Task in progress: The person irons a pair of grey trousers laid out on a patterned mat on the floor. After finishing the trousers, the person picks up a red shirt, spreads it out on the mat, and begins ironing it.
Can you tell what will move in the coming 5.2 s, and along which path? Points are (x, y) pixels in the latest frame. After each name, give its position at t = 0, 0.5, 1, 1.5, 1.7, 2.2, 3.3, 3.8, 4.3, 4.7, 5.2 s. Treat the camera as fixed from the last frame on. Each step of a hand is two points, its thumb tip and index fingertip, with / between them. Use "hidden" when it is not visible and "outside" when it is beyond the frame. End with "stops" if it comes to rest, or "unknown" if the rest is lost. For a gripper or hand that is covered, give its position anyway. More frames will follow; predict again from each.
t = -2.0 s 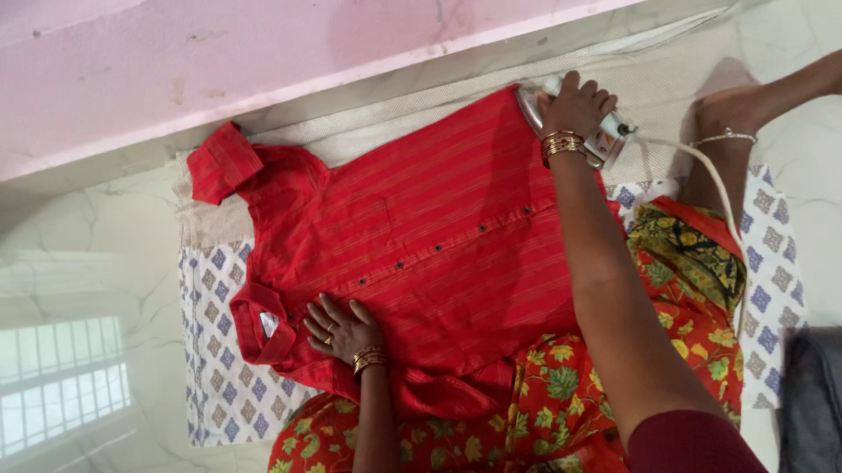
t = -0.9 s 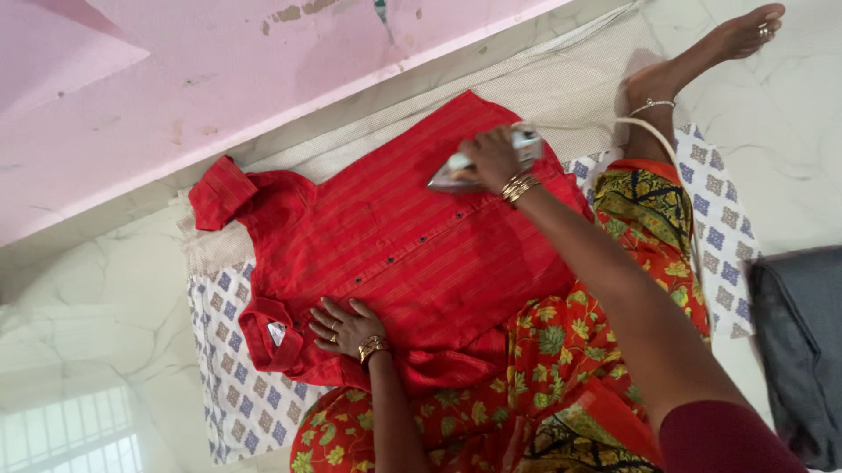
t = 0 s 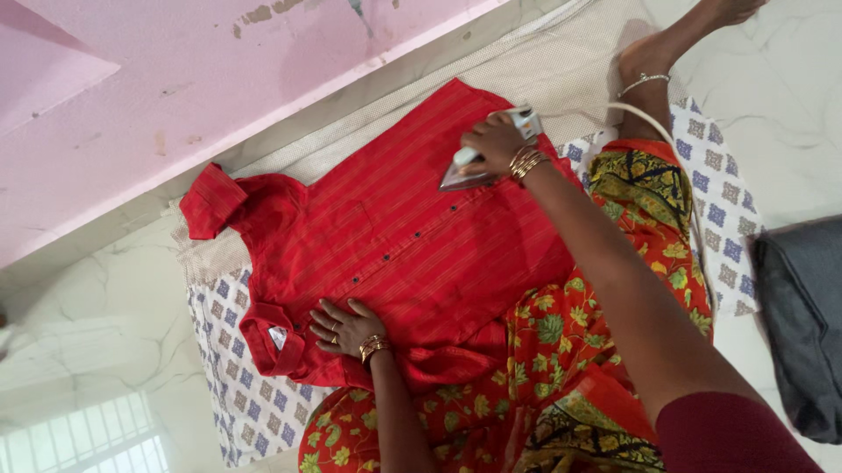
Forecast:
white electric iron: (491, 151) (519, 128) (521, 148) (456, 263) (456, 257) (487, 230) (569, 182) (521, 217) (468, 276) (505, 258) (502, 271)
white power cord: (674, 147) (670, 140) (671, 133) (651, 149) (671, 151) (686, 163) (690, 158) (651, 146) (595, 160) (595, 160) (609, 163)
left hand: (351, 298)/(320, 300) (350, 300)/(319, 302) (350, 299)/(319, 301) (366, 305)/(336, 305) (376, 306)/(345, 306) (389, 311)/(356, 309) (392, 317)/(359, 313) (391, 309)/(358, 307) (394, 309)/(362, 304) (403, 311)/(368, 304) (410, 307)/(377, 296)
right hand: (463, 176)/(469, 147) (489, 149)/(496, 121) (491, 170)/(495, 141) (427, 289)/(428, 259) (428, 288)/(428, 256) (455, 253)/(459, 224) (534, 198)/(541, 165) (493, 237)/(499, 211) (451, 303)/(448, 274) (495, 286)/(488, 259) (485, 298)/(479, 270)

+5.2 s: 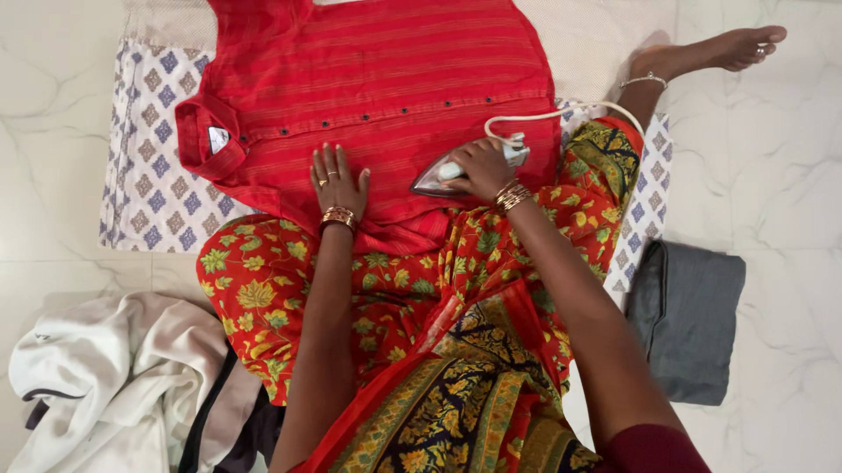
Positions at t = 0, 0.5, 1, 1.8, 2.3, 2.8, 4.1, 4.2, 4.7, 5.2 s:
white electric iron: (470, 169) (454, 169) (486, 156) (518, 149) (535, 139) (532, 150) (525, 116) (538, 114) (497, 138) (440, 146)
white power cord: (612, 106) (626, 102) (643, 103) (657, 108) (663, 124) (666, 139) (659, 159) (656, 157) (664, 103) (618, 98)
left hand: (366, 170)/(334, 145) (375, 164)/(340, 146) (381, 166)/(344, 145) (383, 167)/(347, 145) (382, 169)/(346, 145) (385, 168)/(349, 144) (386, 167)/(351, 142) (385, 167)/(350, 143) (379, 164)/(347, 143) (349, 155)/(320, 147)
right hand: (444, 187)/(449, 161) (421, 182)/(436, 157) (448, 145)/(473, 134) (487, 129)/(515, 122) (506, 115)/(534, 114) (501, 135)/(528, 127) (488, 121)/(505, 99) (496, 121)/(513, 96) (462, 152)/(477, 127) (411, 162)/(420, 138)

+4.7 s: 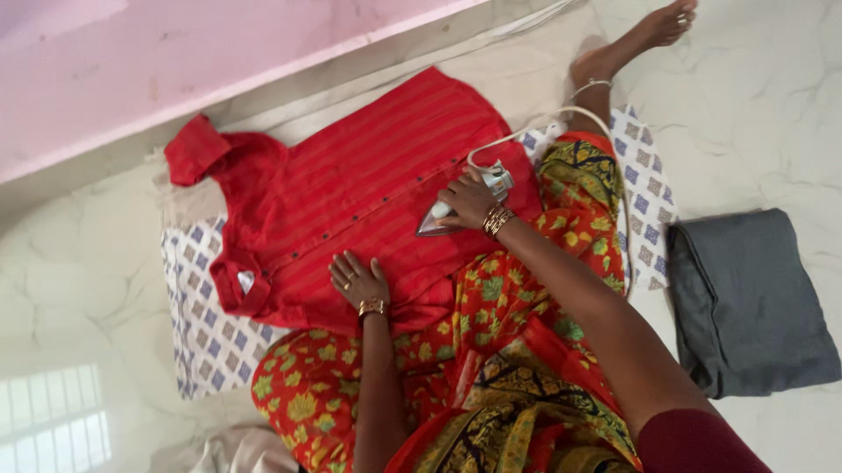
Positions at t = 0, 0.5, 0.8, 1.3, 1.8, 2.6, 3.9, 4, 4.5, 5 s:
white electric iron: (466, 202) (420, 225) (395, 229) (351, 239) (367, 233) (470, 195) (541, 42) (548, 37) (528, 32) (536, 61)
white power cord: (599, 121) (554, 133) (536, 142) (490, 165) (515, 169) (602, 180) (617, 151) (618, 150) (618, 148) (617, 167)
left hand: (374, 258)/(343, 250) (346, 260)/(322, 262) (336, 263)/(314, 267) (310, 280)/(296, 286) (317, 281)/(303, 285) (336, 271)/(312, 279) (339, 264)/(308, 274) stops
right hand: (438, 225)/(445, 199) (398, 248)/(400, 225) (372, 247)/(374, 224) (326, 266)/(328, 239) (341, 254)/(345, 227) (441, 204)/(445, 175) (559, 30)/(570, 31) (564, 24)/(571, 26) (543, 30)/(551, 28) (540, 74)/(563, 63)

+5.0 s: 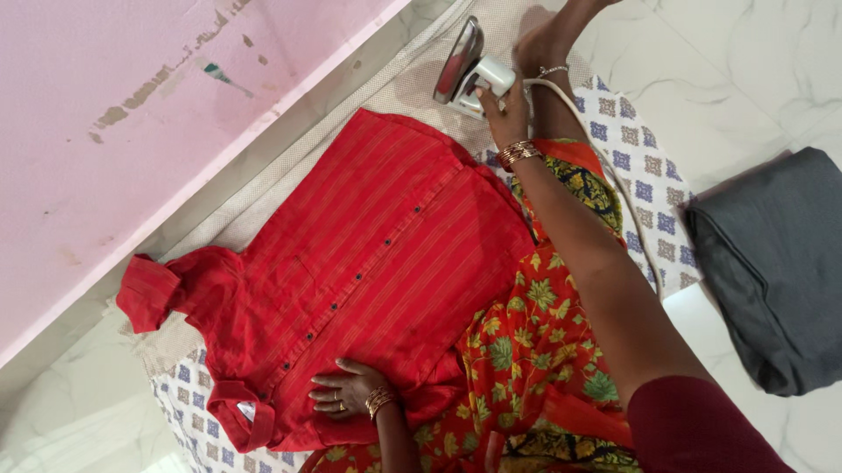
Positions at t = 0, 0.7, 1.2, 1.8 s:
white power cord: (604, 160) (604, 178) (613, 190) (633, 160)
right hand: (479, 90)/(500, 67) (539, 103)/(553, 87) (619, 104)/(622, 98) (671, 130)/(684, 113)

